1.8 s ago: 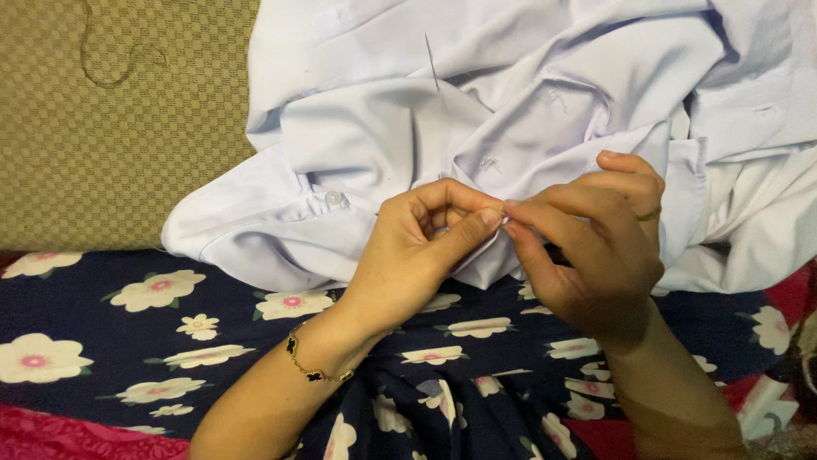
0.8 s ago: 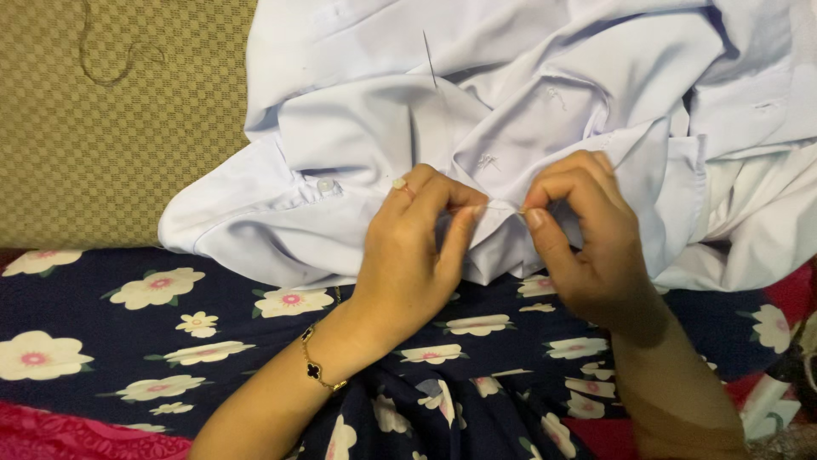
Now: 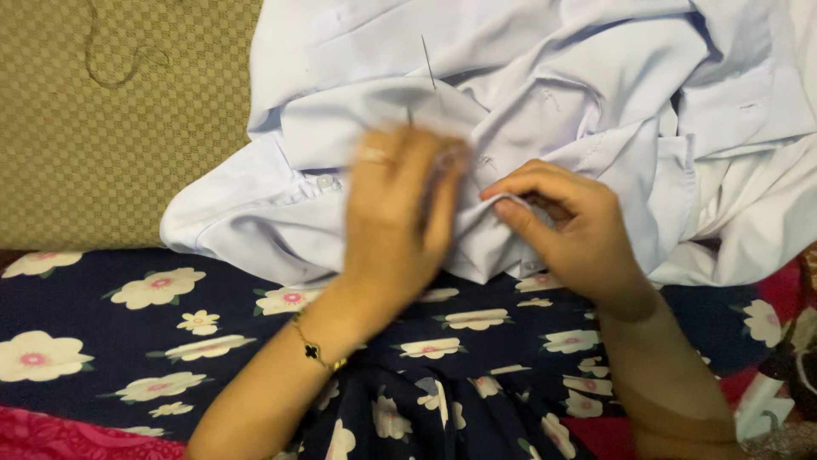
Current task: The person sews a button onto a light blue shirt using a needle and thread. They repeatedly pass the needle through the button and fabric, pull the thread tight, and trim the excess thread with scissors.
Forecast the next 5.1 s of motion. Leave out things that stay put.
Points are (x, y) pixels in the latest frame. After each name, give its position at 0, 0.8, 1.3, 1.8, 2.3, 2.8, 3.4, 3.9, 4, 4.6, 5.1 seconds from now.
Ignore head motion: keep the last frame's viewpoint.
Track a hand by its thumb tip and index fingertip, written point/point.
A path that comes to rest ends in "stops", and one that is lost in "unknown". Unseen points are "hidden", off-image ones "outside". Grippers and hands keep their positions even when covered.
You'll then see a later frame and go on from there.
light blue shirt: (479, 128) (485, 125) (488, 123) (497, 122) (486, 123) (479, 121) (482, 125) stops
sewing needle: (428, 60) (428, 60) hidden hidden hidden hidden hidden (501, 142) (517, 139) hidden hidden
small translucent button: hidden hidden (473, 183) (497, 199) (509, 214) (493, 204) (494, 203) (496, 208) (494, 211) (505, 215) (505, 216)
white thread: (480, 187) (447, 154) hidden hidden hidden (509, 159) (508, 160) (507, 162) hidden hidden hidden
left hand: (462, 162)/(459, 145) (534, 261)/(527, 236) (463, 181)/(464, 182) (483, 195)/(485, 196) (498, 219)/(488, 214) (481, 210)/(470, 200) (483, 208)/(473, 201) (483, 212)/(473, 208) (484, 214)/(473, 209) (491, 220)/(485, 217) (493, 220)/(485, 217)
right hand: (498, 213)/(487, 196) (519, 192)/(485, 234) (710, 103)/(689, 146) (611, 153)/(587, 151) (534, 207)/(513, 209) (538, 132)/(520, 107) (522, 146)/(523, 138) (524, 138)/(523, 133) (540, 134)/(540, 131) (529, 201)/(519, 194) (526, 206)/(517, 201)

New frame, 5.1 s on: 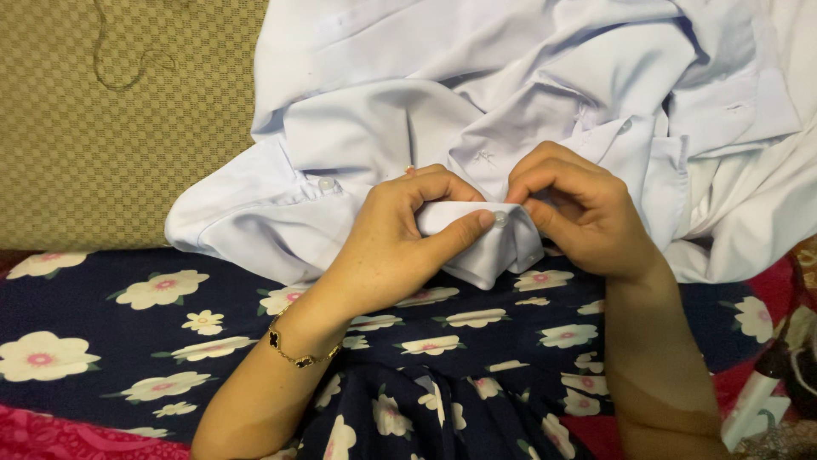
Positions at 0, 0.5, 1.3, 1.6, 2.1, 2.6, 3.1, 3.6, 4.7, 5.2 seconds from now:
sewing needle: hidden hidden hidden hidden hidden (500, 215) (488, 211) (489, 197) hidden hidden
small translucent button: (499, 218) (502, 225) (485, 201) (479, 192) (473, 196) (486, 207) (481, 206) hidden hidden hidden
left hand: (487, 223)/(480, 220) (491, 229)/(485, 222) (476, 212)/(470, 209) (469, 194)/(455, 188) (462, 201)/(454, 195) (472, 211)/(472, 205) (484, 222)/(470, 198) (474, 208)/(472, 193) (472, 241)/(502, 229) (515, 226)/(514, 209)
right hand: (521, 209)/(512, 204) (516, 219)/(507, 214) (484, 209)/(492, 199) (614, 199)/(600, 195) (634, 184)/(639, 178) (517, 223)/(519, 212) (501, 224)/(501, 206) (493, 208)/(495, 191) (502, 226)/(499, 216) (572, 146)/(554, 155)

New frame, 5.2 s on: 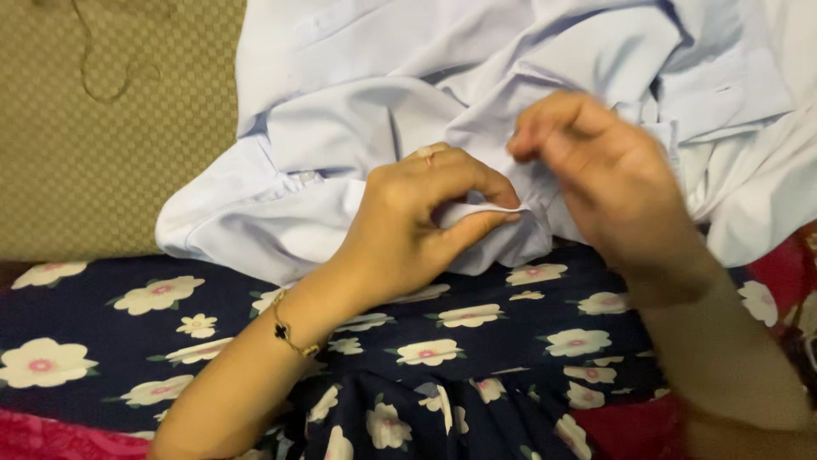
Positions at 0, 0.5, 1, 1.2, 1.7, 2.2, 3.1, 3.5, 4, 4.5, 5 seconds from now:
light blue shirt: (468, 121) (472, 122) (472, 122) (470, 128) (470, 129) (466, 123) (470, 113) (463, 105) (468, 103) (471, 109) (469, 111)
sewing needle: hidden hidden (496, 179) hidden hidden hidden (787, 78) (635, 130) (505, 174) stops
small translucent button: hidden (499, 192) (493, 195) (490, 209) (492, 211) (486, 201) (487, 155) (458, 141) (494, 165) stops
white thread: hidden hidden hidden hidden hidden hidden (561, 159) (566, 134) (517, 160) (511, 158) hidden
left hand: (502, 219)/(500, 202) (480, 198)/(477, 193) (480, 192)/(478, 185) (474, 202)/(474, 197) (481, 207)/(480, 198) (471, 193)/(470, 188) (471, 151)/(467, 145) (443, 138)/(442, 136) (475, 164)/(473, 160) stops
right hand: (555, 137)/(538, 146) (777, 102)/(757, 112) (511, 179)/(492, 170) (507, 202)/(488, 189) (508, 207)/(499, 200) (496, 200)/(492, 187) (719, 123)/(709, 127) (769, 148)/(766, 155) (523, 200)/(520, 175) (517, 200)/(511, 176) (518, 202)/(512, 179)

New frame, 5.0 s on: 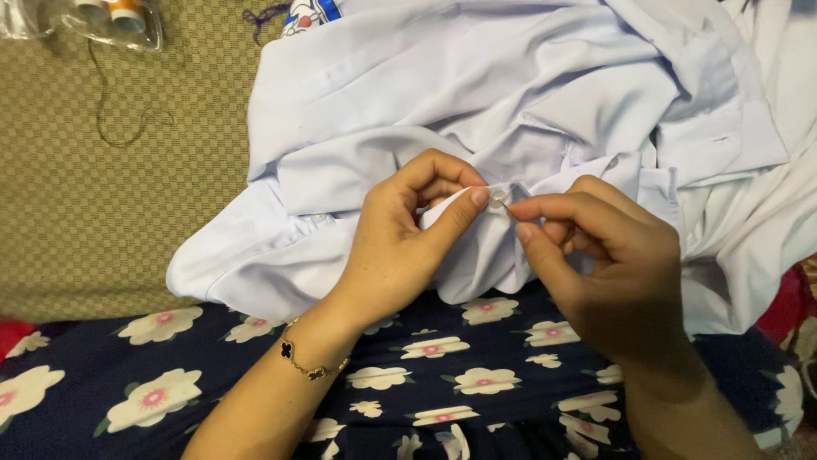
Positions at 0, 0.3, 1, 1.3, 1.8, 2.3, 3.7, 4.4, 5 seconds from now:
sewing needle: (507, 207) (506, 205) (498, 201) (505, 200) (507, 194) (510, 187) hidden hidden hidden
small translucent button: (499, 197) (504, 194) (496, 190) hidden hidden hidden (509, 207) (500, 213) (501, 217)
left hand: (483, 200)/(481, 191) (485, 205)/(485, 196) (485, 201)/(482, 187) (485, 212)/(490, 189) (489, 217)/(501, 208) (483, 208)/(484, 203) (485, 211)/(488, 207) (485, 206)/(486, 204) (488, 205)/(491, 204)
right hand: (523, 230)/(517, 209) (522, 229)/(518, 207) (511, 219)/(511, 200) (517, 220)/(520, 202) (521, 222)/(521, 179) (548, 194)/(529, 184) (768, 108)/(728, 120) (523, 209)/(506, 196) (520, 211)/(508, 203)

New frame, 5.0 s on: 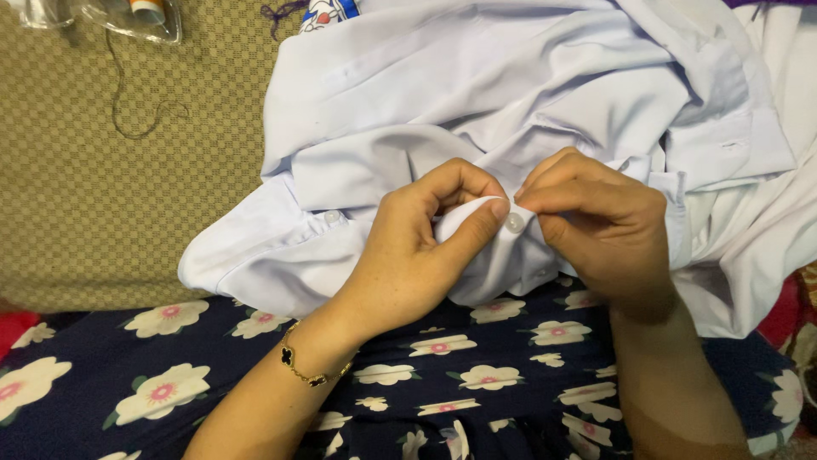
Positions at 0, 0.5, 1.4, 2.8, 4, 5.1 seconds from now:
sewing needle: hidden hidden hidden hidden (515, 218) (528, 206)
small translucent button: (514, 222) (508, 220) (505, 214) (500, 204) (509, 209) hidden
left hand: (501, 210)/(504, 209) (500, 208)/(497, 206) (493, 205)/(495, 190) (489, 210)/(472, 158) (495, 217)/(491, 204) (488, 219)/(499, 193)
right hand: (532, 217)/(521, 209) (532, 210)/(519, 202) (523, 201)/(506, 189) (529, 212)/(543, 214) (532, 232)/(532, 211) (519, 225)/(526, 211)

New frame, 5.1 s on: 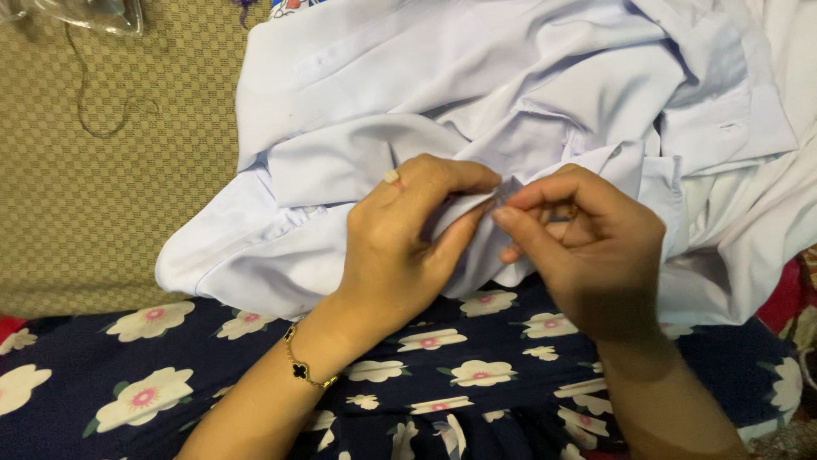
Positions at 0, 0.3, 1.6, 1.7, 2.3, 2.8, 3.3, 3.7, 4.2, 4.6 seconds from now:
sewing needle: (513, 196) (516, 193) hidden hidden hidden hidden hidden hidden (519, 179) (516, 176)
left hand: (473, 210)/(482, 183) (478, 209)/(486, 199) (489, 234)/(493, 221) (483, 238)/(495, 230) (478, 234)/(480, 219) (494, 212)/(494, 204) (482, 194)/(468, 160) (497, 208)/(493, 181) (502, 212)/(497, 199) (505, 218)/(495, 203)
right hand: (505, 215)/(512, 200) (511, 216)/(523, 196) (726, 108)/(718, 99) (658, 131)/(657, 107) (531, 200)/(525, 184) (521, 183)/(521, 178) (551, 163)/(535, 160) (523, 176)/(515, 170) (529, 185)/(532, 174) (522, 181)/(543, 152)

